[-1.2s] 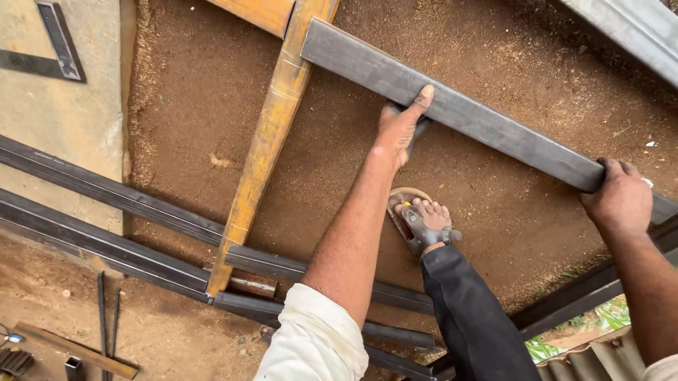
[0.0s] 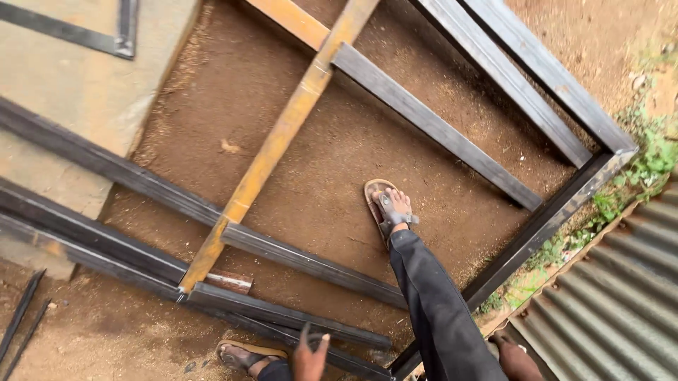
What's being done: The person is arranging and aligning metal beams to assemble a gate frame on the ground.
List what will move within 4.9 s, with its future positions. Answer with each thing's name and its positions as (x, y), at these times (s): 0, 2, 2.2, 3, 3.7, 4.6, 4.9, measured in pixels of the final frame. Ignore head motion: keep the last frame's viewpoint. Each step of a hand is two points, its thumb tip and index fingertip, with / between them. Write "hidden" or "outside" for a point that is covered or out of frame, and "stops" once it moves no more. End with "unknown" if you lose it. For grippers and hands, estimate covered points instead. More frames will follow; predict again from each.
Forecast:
right hand: (487, 351)/(491, 332) outside outside/(123, 379) outside outside outside outside

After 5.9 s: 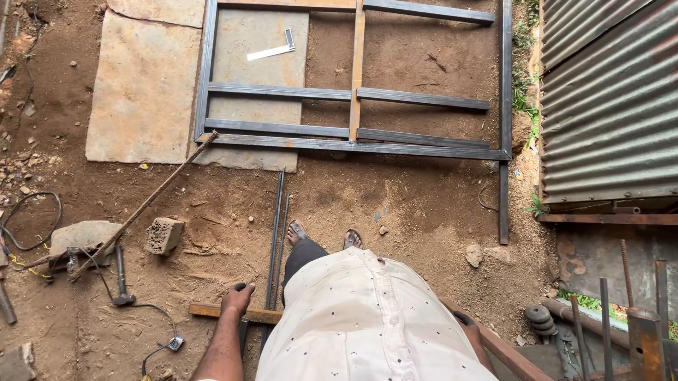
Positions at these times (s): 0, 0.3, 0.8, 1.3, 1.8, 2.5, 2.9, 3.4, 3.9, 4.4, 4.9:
left hand: (253, 286)/(242, 286) (253, 287)/(243, 287) (253, 304)/(243, 304) (270, 244)/(244, 229) (322, 144)/(306, 103) (327, 177)/(304, 176) (325, 184)/(300, 187) (305, 165)/(265, 136) (278, 176)/(249, 188) (303, 195)/(277, 166) (297, 212)/(281, 192)
right hand: (451, 315)/(453, 311) (454, 313)/(455, 307) (456, 300)/(458, 295) (456, 301)/(457, 297) (462, 304)/(464, 299) (460, 327)/(462, 317) (464, 315)/(466, 304) (467, 315)/(469, 303) (462, 347)/(465, 334) unknown

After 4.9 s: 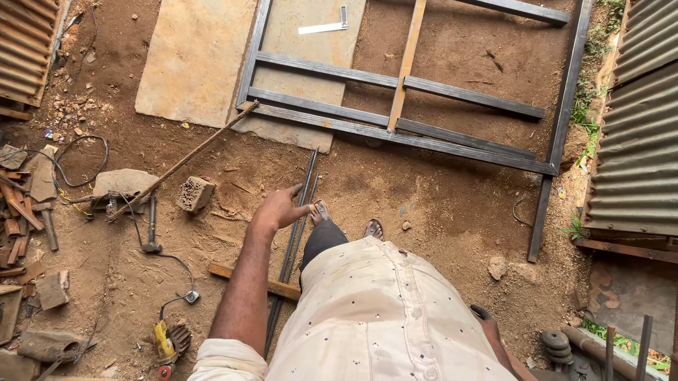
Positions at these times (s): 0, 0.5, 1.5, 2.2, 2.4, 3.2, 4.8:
left hand: (314, 210)/(300, 185) (286, 268)/(277, 273) (281, 265)/(272, 263) (281, 258)/(272, 256) stops

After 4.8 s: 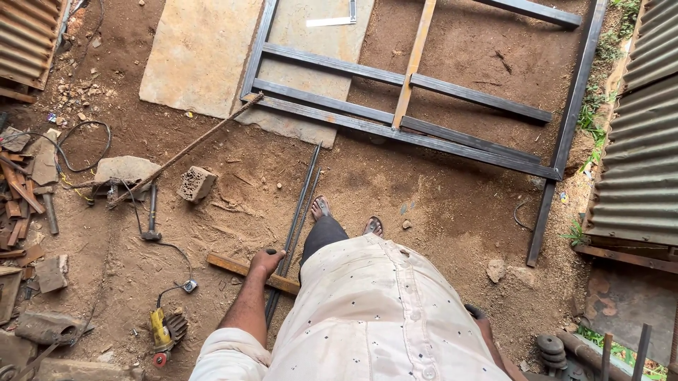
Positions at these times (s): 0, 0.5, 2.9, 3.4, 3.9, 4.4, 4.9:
left hand: (285, 253)/(275, 253) (286, 233)/(278, 232) unknown
right hand: (462, 309)/(464, 302) (463, 290)/(464, 285) unknown

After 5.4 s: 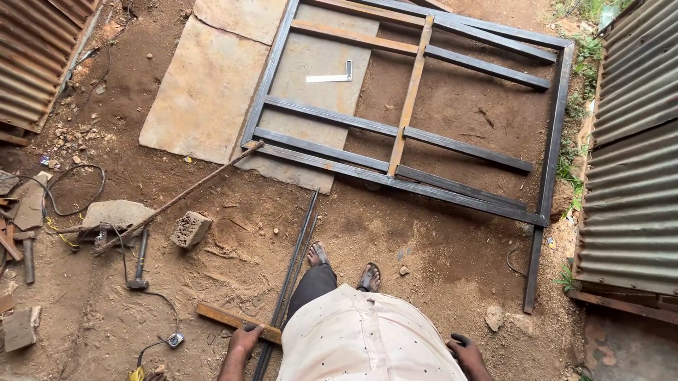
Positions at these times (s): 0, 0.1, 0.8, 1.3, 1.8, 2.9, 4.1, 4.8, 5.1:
grey steel tube: (321, 149) (321, 149) (321, 149) (321, 149) (321, 149) (319, 145) (331, 159) (335, 125) (345, 117)
left hand: (263, 324)/(254, 325) (261, 325)/(253, 328) (246, 292)/(239, 294) (239, 260)/(232, 264) (250, 212)/(238, 215) (306, 135)/(309, 130) (309, 140)/(317, 133) (313, 111)/(319, 98) (314, 103)/(322, 93)
right hand: (445, 337)/(450, 331) (445, 337)/(449, 331) (430, 297)/(438, 294) (428, 264)/(433, 263) (423, 230)/(427, 232) (369, 151)/(366, 142) (387, 163)/(384, 156) (399, 124)/(393, 112) (403, 116)/(399, 104)

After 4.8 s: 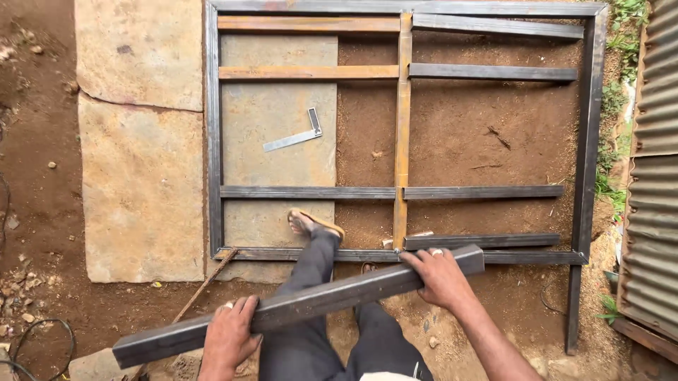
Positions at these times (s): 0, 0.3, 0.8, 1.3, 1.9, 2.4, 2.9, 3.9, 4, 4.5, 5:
grey steel tube: (307, 304) (317, 273) (276, 149) (268, 67) (275, 63) (275, 68) (276, 69) (286, 69) stops
rusty orange steel tube: (309, 73) (309, 73) (309, 73) (309, 73) (309, 73) (309, 73) (309, 73) (282, 61) (283, 64) (284, 80) (284, 90)
left hand: (258, 339)/(257, 293) (253, 311)/(259, 270) (223, 168)/(227, 136) (234, 70)/(235, 60) (236, 69)/(233, 56) (236, 72)/(232, 56) (233, 80)/(232, 61) (233, 96)/(235, 84) (240, 100)/(239, 84) (242, 109)/(241, 97) (244, 113)/(243, 98)
right hand: (425, 290)/(405, 256) (430, 280)/(413, 247) (386, 154)/(380, 121) (343, 64)/(337, 43) (336, 61)/(329, 39) (336, 63)/(329, 40) (336, 63)/(329, 40) (348, 88)/(341, 72) (348, 90)/(341, 73) (343, 99)/(340, 82) (344, 99)/(340, 81)

